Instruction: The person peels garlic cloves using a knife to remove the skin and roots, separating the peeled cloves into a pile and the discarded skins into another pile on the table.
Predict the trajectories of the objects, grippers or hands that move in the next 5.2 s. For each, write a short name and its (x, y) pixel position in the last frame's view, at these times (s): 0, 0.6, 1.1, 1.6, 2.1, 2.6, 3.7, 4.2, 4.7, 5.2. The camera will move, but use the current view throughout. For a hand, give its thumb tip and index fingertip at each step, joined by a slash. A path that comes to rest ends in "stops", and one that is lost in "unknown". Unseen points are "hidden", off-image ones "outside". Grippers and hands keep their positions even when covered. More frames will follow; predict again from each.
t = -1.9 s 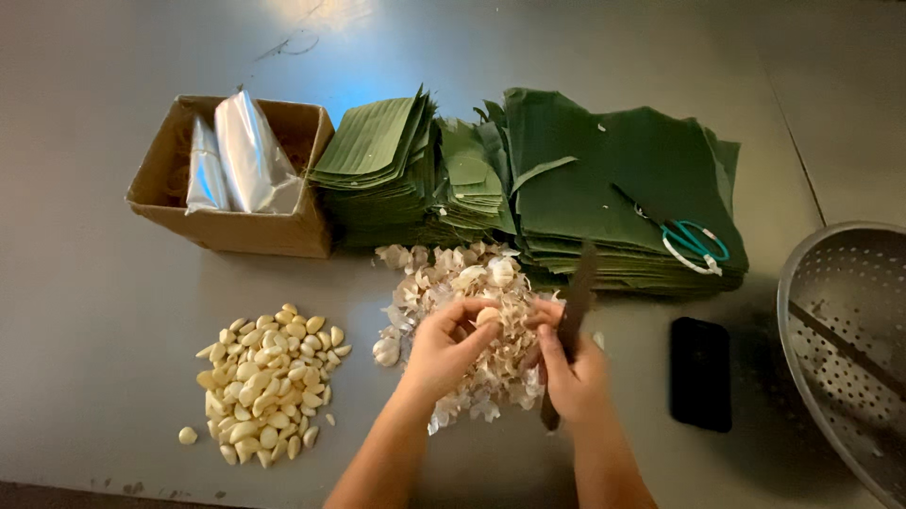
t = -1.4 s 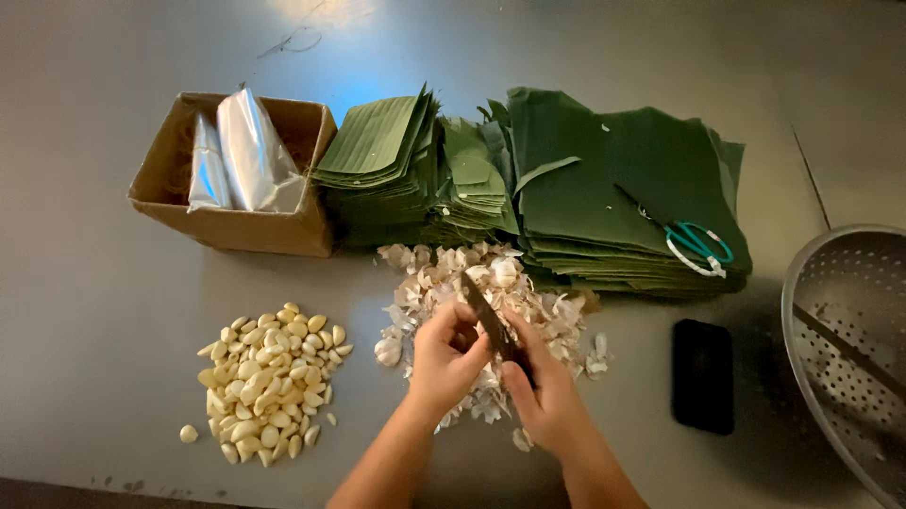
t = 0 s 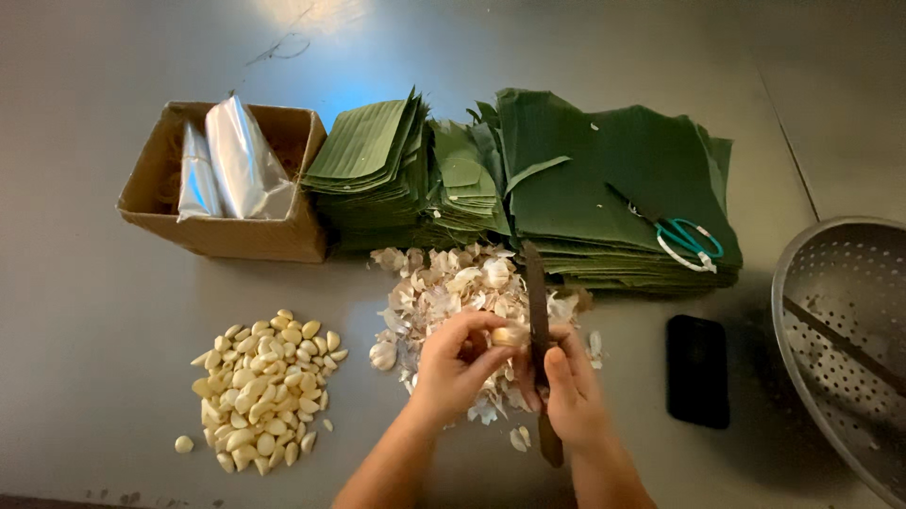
long dark knife: (541, 353) (519, 358) (526, 361) (520, 360) (519, 360) (522, 365) (523, 351) (517, 366) (520, 368) (543, 365)
plump garlic clove: (507, 336) (485, 323) (484, 320) (488, 330) (489, 331) (493, 336) (461, 319) (486, 327) (488, 324) (475, 316)
left hand: (512, 352)/(506, 327) (484, 339)/(490, 305) (480, 336)/(485, 301) (489, 344)/(495, 309) (486, 344)/(490, 314) (484, 334)/(480, 299) (467, 329)/(474, 308) (483, 339)/(488, 314) (484, 336)/(490, 305) (473, 327)/(478, 301)
right hand: (557, 349)/(531, 344) (526, 357)/(510, 313) (538, 354)/(503, 338) (529, 357)/(505, 318) (528, 365)/(509, 327) (532, 360)/(503, 329) (524, 337)/(512, 301) (525, 361)/(499, 324) (530, 356)/(496, 336) (563, 339)/(525, 341)

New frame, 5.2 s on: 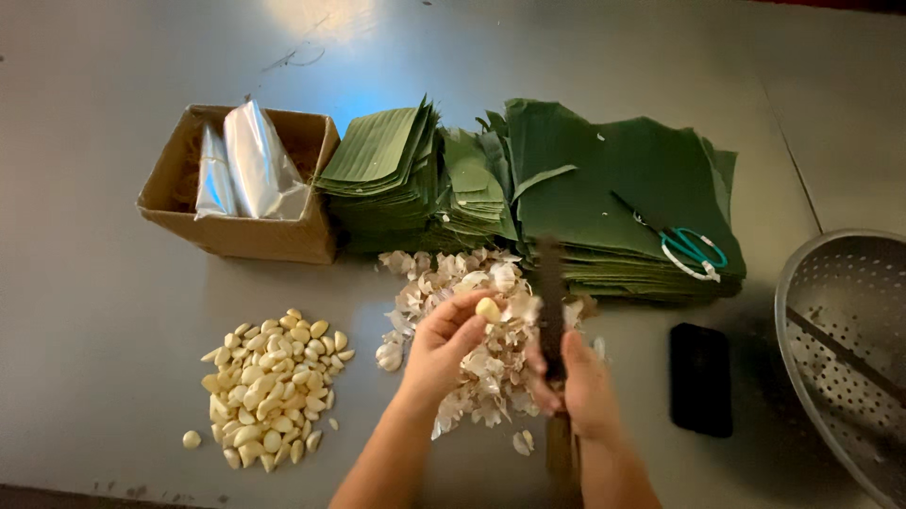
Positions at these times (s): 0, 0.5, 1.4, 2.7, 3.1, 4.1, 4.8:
long dark knife: (553, 359) (550, 350) (598, 334) (523, 346) (518, 342) (537, 338) (525, 348)
small garlic clove: hidden hidden (584, 373) (498, 310) (498, 316) (502, 311) (497, 304)
left hand: (485, 320)/(491, 295) (351, 347)/(330, 327) (273, 391)/(256, 368) (495, 317)/(492, 308) (496, 320)/(495, 314) (500, 318)/(502, 308) (489, 313)/(495, 296)
right hand: (574, 334)/(536, 335) (561, 335)/(535, 301) (599, 319)/(590, 275) (531, 347)/(511, 310) (519, 350)/(506, 313) (546, 331)/(523, 309) (533, 345)/(523, 303)

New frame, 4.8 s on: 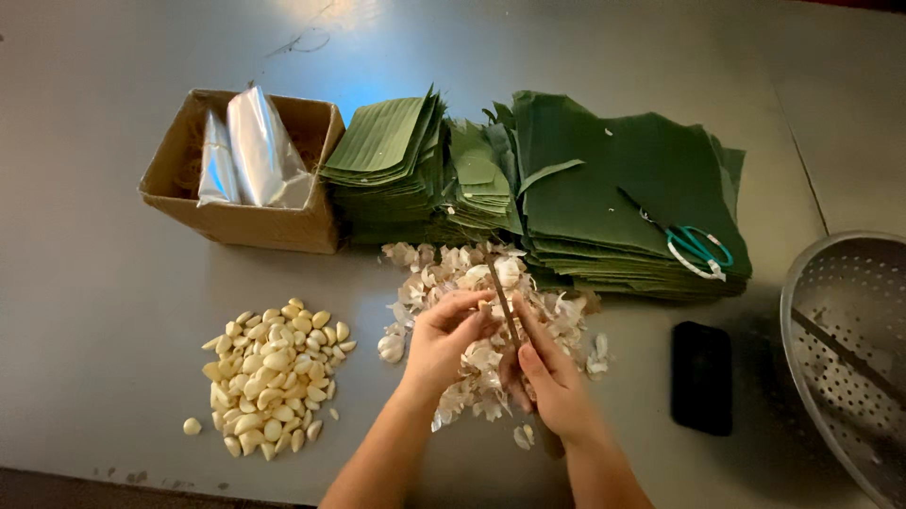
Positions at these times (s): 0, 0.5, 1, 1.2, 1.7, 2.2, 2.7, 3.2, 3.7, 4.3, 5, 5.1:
long dark knife: (518, 349) (519, 354) (518, 352) (533, 358) (521, 352) (531, 362) (522, 352) (522, 354) (524, 352) (518, 355) (521, 358) (522, 348)
small garlic clove: (491, 304) (493, 310) (492, 311) (497, 324) (489, 317) (496, 328) (490, 312) (496, 313) (499, 324) (498, 314) (498, 313) (490, 316)
left hand: (483, 313)/(489, 296) (493, 320)/(492, 313) (494, 319)/(491, 313) (495, 332)/(493, 320) (486, 325)/(482, 309) (493, 334)/(493, 321) (493, 320)/(498, 292) (495, 323)/(494, 318) (499, 328)/(492, 330) (491, 324)/(498, 307) stops
right hand: (527, 346)/(517, 304) (527, 345)/(498, 340) (531, 350)/(501, 335) (551, 339)/(524, 357) (536, 354)/(510, 333) (552, 347)/(520, 369) (522, 357)/(506, 322) (527, 356)/(511, 317) (538, 347)/(512, 371) (528, 355)/(502, 329) (528, 351)/(496, 334) (532, 345)/(507, 325)

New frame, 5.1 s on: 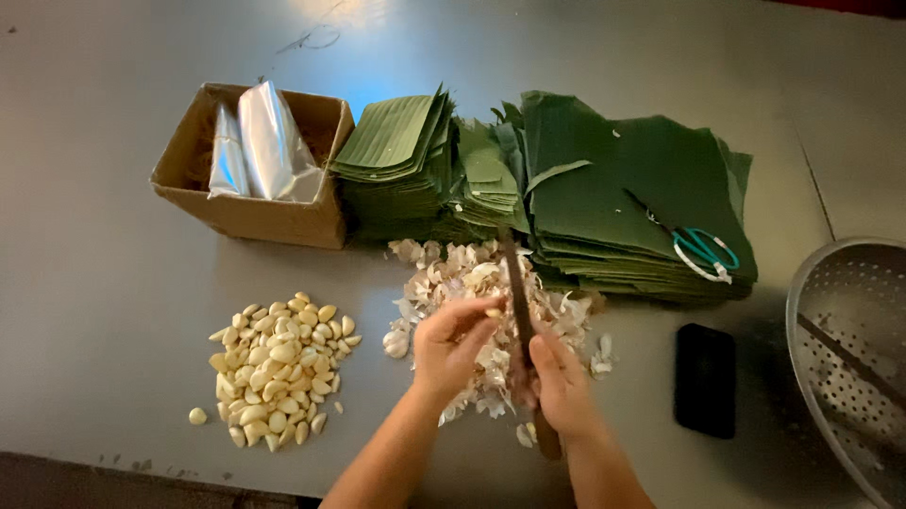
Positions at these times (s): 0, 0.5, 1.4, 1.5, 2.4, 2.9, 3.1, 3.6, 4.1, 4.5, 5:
long dark knife: (527, 344) (553, 320) (551, 326) (552, 322) (520, 344) (522, 346) (535, 345) (548, 332) (537, 339) (566, 335) (551, 338)
partial garlic bulb: (396, 342) (396, 342) (400, 337) (411, 333) (496, 308) (483, 314) (490, 327) (511, 334) (504, 352) (522, 343) (511, 347)
left hand: (496, 320)/(498, 300) (281, 357)/(272, 347) (409, 345)/(397, 325) (410, 341)/(402, 328) (506, 322)/(501, 292) (496, 327)/(494, 304) (502, 330)/(497, 321) (513, 348)/(509, 333) (500, 364)/(498, 333) (528, 363)/(534, 339) (515, 369)/(516, 335)
right hand: (536, 340)/(512, 321) (561, 313)/(537, 327) (558, 319)/(547, 286) (559, 317)/(553, 277) (523, 348)/(525, 302) (529, 350)/(518, 305) (508, 351)/(512, 318) (531, 339)/(522, 328) (521, 352)/(515, 336) (537, 343)/(535, 332) (522, 347)/(524, 340)

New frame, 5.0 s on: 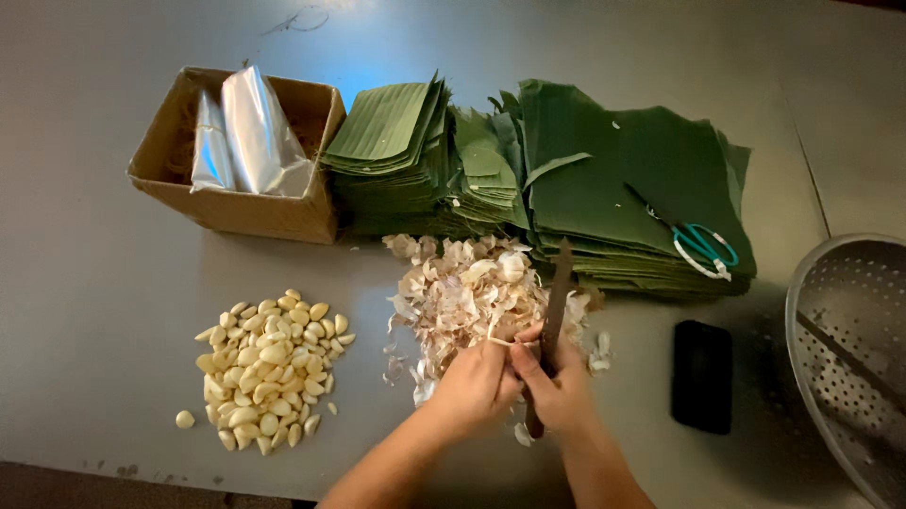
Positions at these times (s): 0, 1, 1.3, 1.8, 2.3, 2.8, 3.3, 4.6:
long dark knife: (549, 339) (559, 327) (525, 346) (506, 345) (523, 351) (543, 338) (542, 331) (573, 329)
partial garlic bulb: (511, 351) (493, 320) (482, 310) (474, 318) (483, 312) (425, 307) hidden hidden
left hand: (512, 371)/(513, 336) (495, 325)/(506, 312) (482, 318)/(480, 300) (479, 324)/(483, 308) (489, 324)/(488, 295) (425, 315)/(417, 292) (271, 362)/(255, 343) (525, 332)/(529, 308)
right hand: (519, 349)/(522, 341) (539, 336)/(531, 333) (503, 350)/(519, 290) (495, 364)/(496, 316) (504, 358)/(508, 307) (519, 331)/(535, 289) (530, 337)/(518, 317) (552, 329)/(549, 321)

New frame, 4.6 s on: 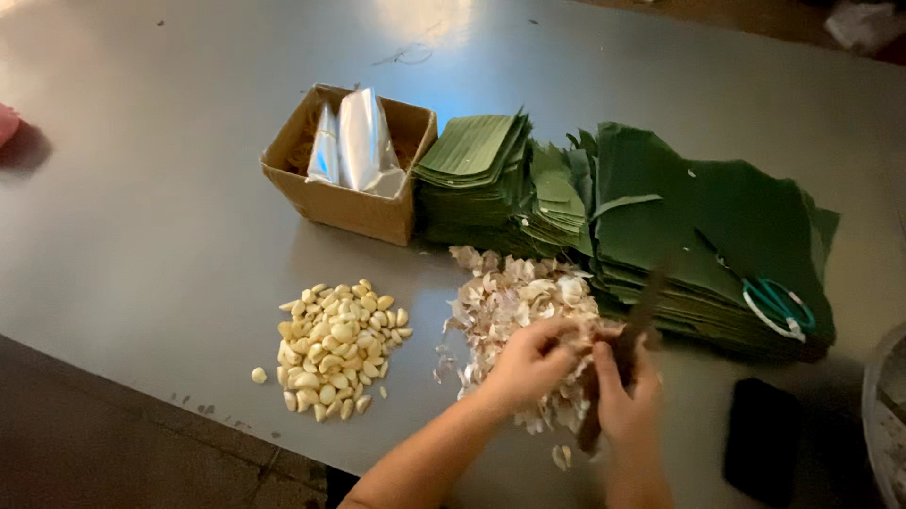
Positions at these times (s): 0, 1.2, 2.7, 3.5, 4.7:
long dark knife: (623, 353) (565, 354) (593, 356) (601, 354) (561, 361)
garlic clove with papery skin: (585, 339) (546, 337) (547, 338) (555, 325) (542, 339)
left hand: (574, 344)/(581, 323) (547, 345)/(553, 313) (538, 312)/(560, 317) (543, 316)/(560, 308) (539, 335)/(539, 326)
right hand: (602, 349)/(600, 343) (559, 360)/(575, 333) (615, 345)/(584, 348) (616, 346)/(589, 330) (558, 356)/(560, 316)

